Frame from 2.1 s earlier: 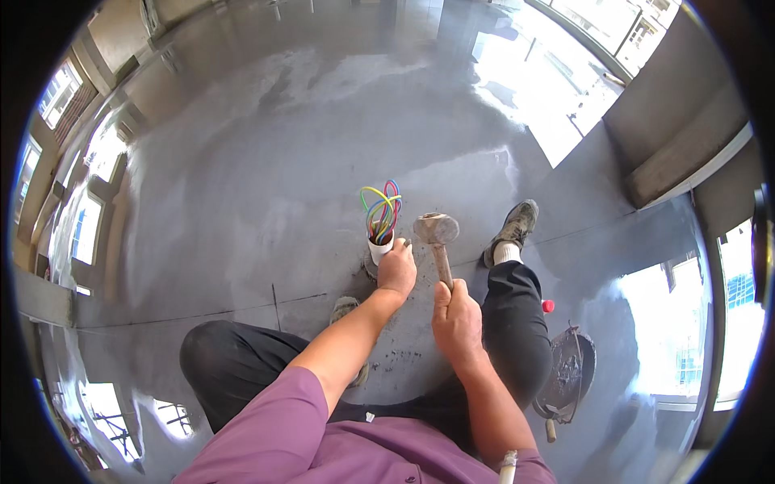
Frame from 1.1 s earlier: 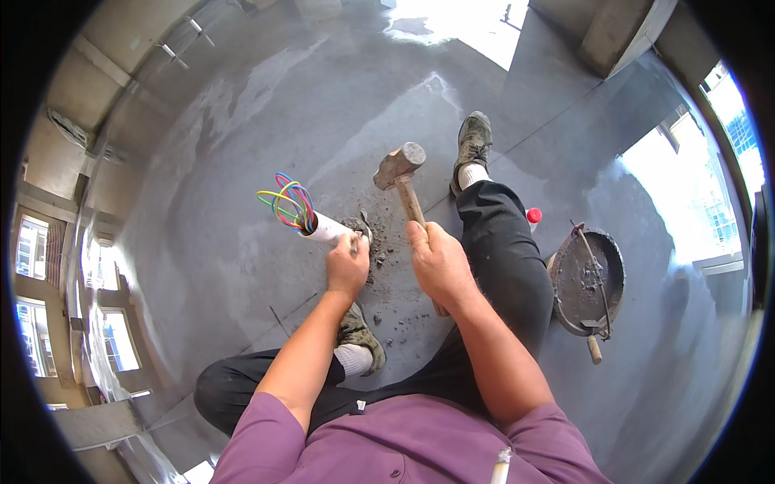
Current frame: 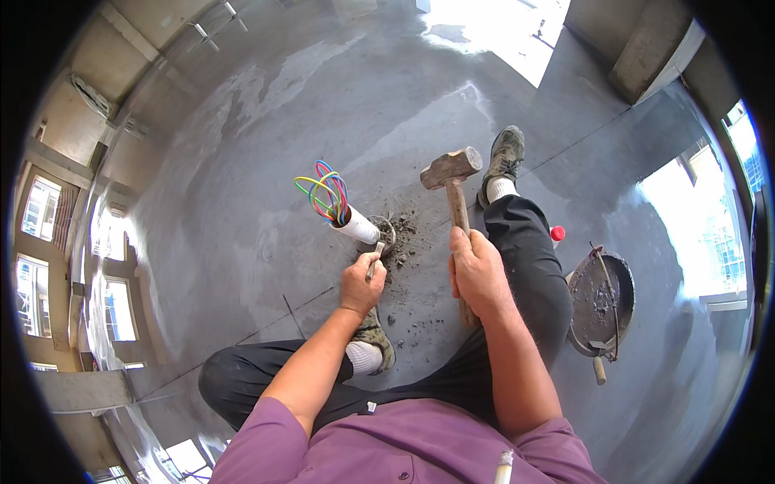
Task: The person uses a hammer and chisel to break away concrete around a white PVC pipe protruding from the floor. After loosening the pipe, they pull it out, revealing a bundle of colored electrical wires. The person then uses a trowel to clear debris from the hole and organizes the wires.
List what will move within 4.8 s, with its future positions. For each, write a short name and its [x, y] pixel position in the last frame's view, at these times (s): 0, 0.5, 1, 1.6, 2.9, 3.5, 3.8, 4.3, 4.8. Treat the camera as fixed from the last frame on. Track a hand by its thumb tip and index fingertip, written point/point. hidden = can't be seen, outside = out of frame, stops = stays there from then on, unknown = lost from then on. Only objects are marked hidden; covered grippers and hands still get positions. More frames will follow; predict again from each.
wooden-handled club hammer: [457, 200] [461, 231] [379, 312] [388, 316] [386, 288] [377, 298] [373, 303] [364, 305] [373, 316]
left hand: [378, 263]/[377, 256] [387, 252]/[384, 248] [389, 247]/[387, 245] [391, 255]/[387, 249] [387, 251]/[387, 250] [381, 257]/[380, 253] [379, 257]/[378, 251] [375, 260]/[376, 253] [382, 260]/[381, 251]
right hand: [456, 229]/[455, 253] [434, 267]/[445, 263] [385, 320]/[399, 315] [395, 319]/[407, 316] [391, 300]/[408, 301] [386, 308]/[398, 306] [386, 309]/[393, 307] [383, 310]/[386, 308] [390, 318]/[393, 317]

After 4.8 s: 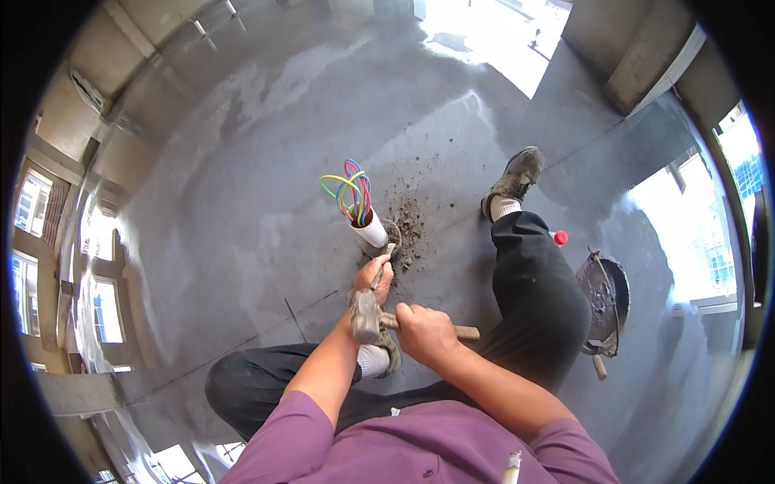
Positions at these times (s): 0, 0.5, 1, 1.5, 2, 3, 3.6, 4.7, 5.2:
wooden-handled club hammer: [385, 319] [382, 330] [384, 327] [387, 316] [391, 317] [416, 288] [365, 299] [391, 294] [387, 301]
right hand: [402, 322]/[405, 320] [399, 329]/[403, 328] [403, 330]/[405, 327] [406, 323]/[410, 322] [408, 321]/[411, 320] [412, 305]/[429, 305] [371, 311]/[395, 310] [395, 305]/[415, 311] [394, 313]/[412, 319]

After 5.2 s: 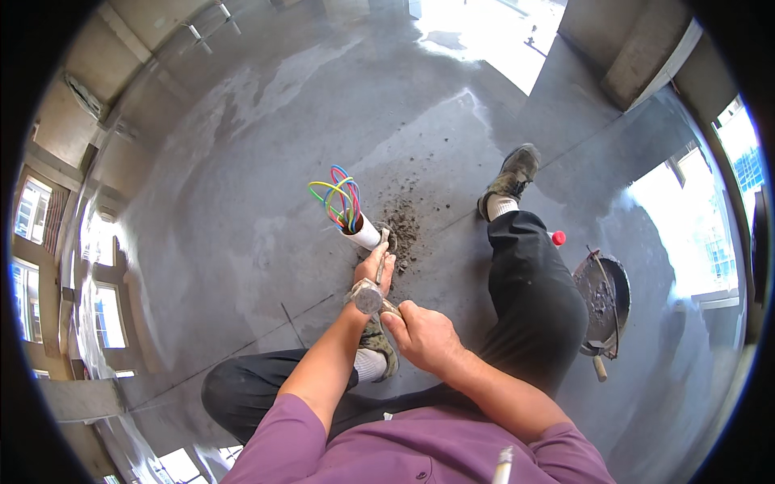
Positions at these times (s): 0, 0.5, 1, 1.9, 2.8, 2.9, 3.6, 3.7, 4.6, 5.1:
wooden-handled club hammer: [380, 305] [382, 306] [399, 304] [415, 297] [415, 287] [417, 288] [419, 281] [421, 290] [410, 285] [412, 285]
left hand: [391, 257]/[387, 246] [393, 262]/[386, 251] [400, 243]/[394, 239] stops
right hand: [386, 317]/[406, 323] [388, 319]/[406, 323] [399, 314]/[413, 312] [413, 305]/[425, 308] stops

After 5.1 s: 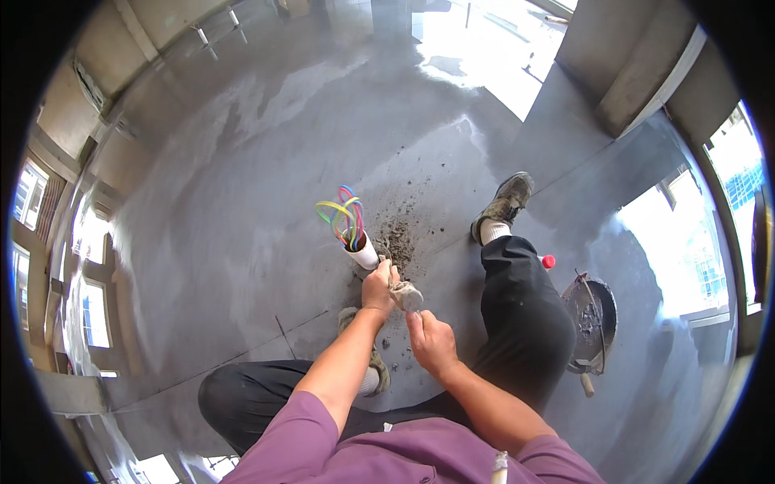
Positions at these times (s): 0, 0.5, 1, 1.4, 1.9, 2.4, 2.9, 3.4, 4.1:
wooden-handled club hammer: [409, 302] [405, 305] [407, 306] [409, 304] [417, 293] [451, 279] [436, 290] [391, 326] [385, 328]
left hand: [397, 265]/[392, 263] [396, 266]/[392, 261] [396, 267]/[392, 261] [398, 270]/[395, 264] [397, 290]/[398, 275] [408, 279]/[405, 272] [391, 276]/[389, 274] [390, 271]/[389, 273] [387, 281]/[387, 276]
right hand: [411, 316]/[421, 325] [408, 319]/[418, 328] [408, 318]/[417, 329] [409, 315]/[416, 329] [423, 304]/[426, 325] [452, 288]/[444, 316] [430, 304]/[433, 320] [391, 335]/[409, 335] [388, 340]/[405, 340]

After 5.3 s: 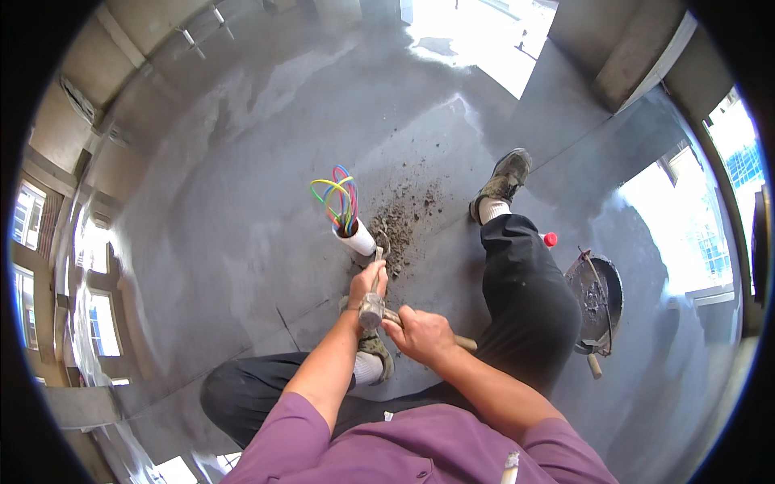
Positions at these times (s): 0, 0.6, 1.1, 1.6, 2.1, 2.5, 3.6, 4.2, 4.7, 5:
wooden-handled club hammer: [384, 315] [383, 318] [387, 312] [410, 280] [441, 259] [439, 259] [385, 273] [397, 274] [401, 275] [408, 265]
thin metal chisel: [377, 270] [376, 271] [377, 269] [383, 255] [390, 265] [370, 266] hidden hidden hidden hidden
left hand: [384, 268]/[384, 262] [386, 267]/[384, 260] [387, 267]/[385, 259] [400, 275]/[393, 266] [400, 263]/[398, 255] [380, 254]/[384, 260] [384, 243]/[383, 255] [394, 255]/[391, 259] [402, 252]/[397, 256] [401, 253]/[394, 243]
right hand: [385, 326]/[407, 325] [384, 329]/[407, 328] [388, 324]/[410, 325] [412, 290]/[422, 304] [440, 268]/[442, 293] [440, 267]/[440, 294] [392, 285]/[409, 293] [396, 286]/[412, 296] [400, 287]/[417, 296] [411, 276]/[424, 294]

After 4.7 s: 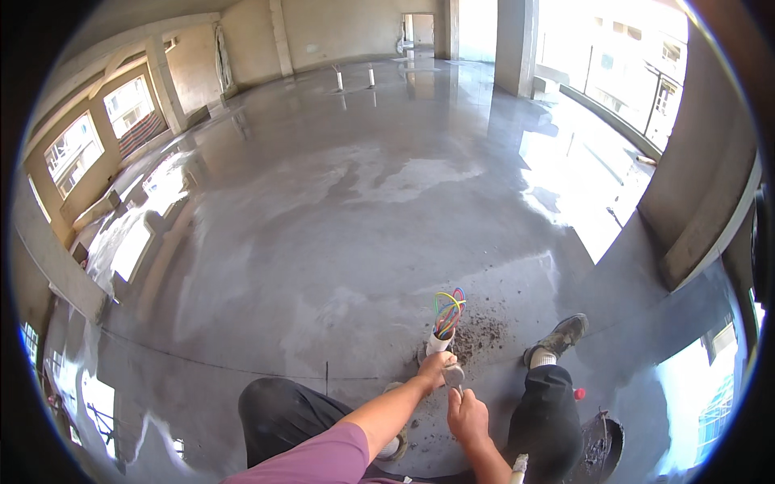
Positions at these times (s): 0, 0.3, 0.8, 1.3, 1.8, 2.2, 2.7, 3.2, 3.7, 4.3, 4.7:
wooden-handled club hammer: [455, 381] [463, 376] [574, 364] [663, 413] [544, 415] [536, 419] [547, 432] [529, 426] [557, 425] [566, 371] [515, 359]
thin metal chisel: hidden hidden hidden hidden [437, 361] [430, 366] [434, 369] [443, 371] [421, 361] [409, 354] [412, 351]
left hand: [456, 365]/[450, 367] [455, 365]/[452, 355] [457, 363]/[452, 366] [455, 367]/[451, 367] [439, 378]/[437, 363] [418, 380]/[419, 375] [436, 379]/[437, 384] [441, 382]/[443, 386] [420, 354]/[429, 359] [416, 349]/[417, 353] [421, 352]/[420, 354]
right hand: [452, 390]/[459, 402] [462, 385]/[463, 404] [580, 377]/[555, 402] [644, 422]/[642, 436] [533, 429]/[534, 431] [525, 432]/[526, 434] [539, 450]/[536, 452] [524, 443]/[522, 449] [552, 443]/[556, 445] [560, 391]/[572, 389] [505, 382]/[527, 382]

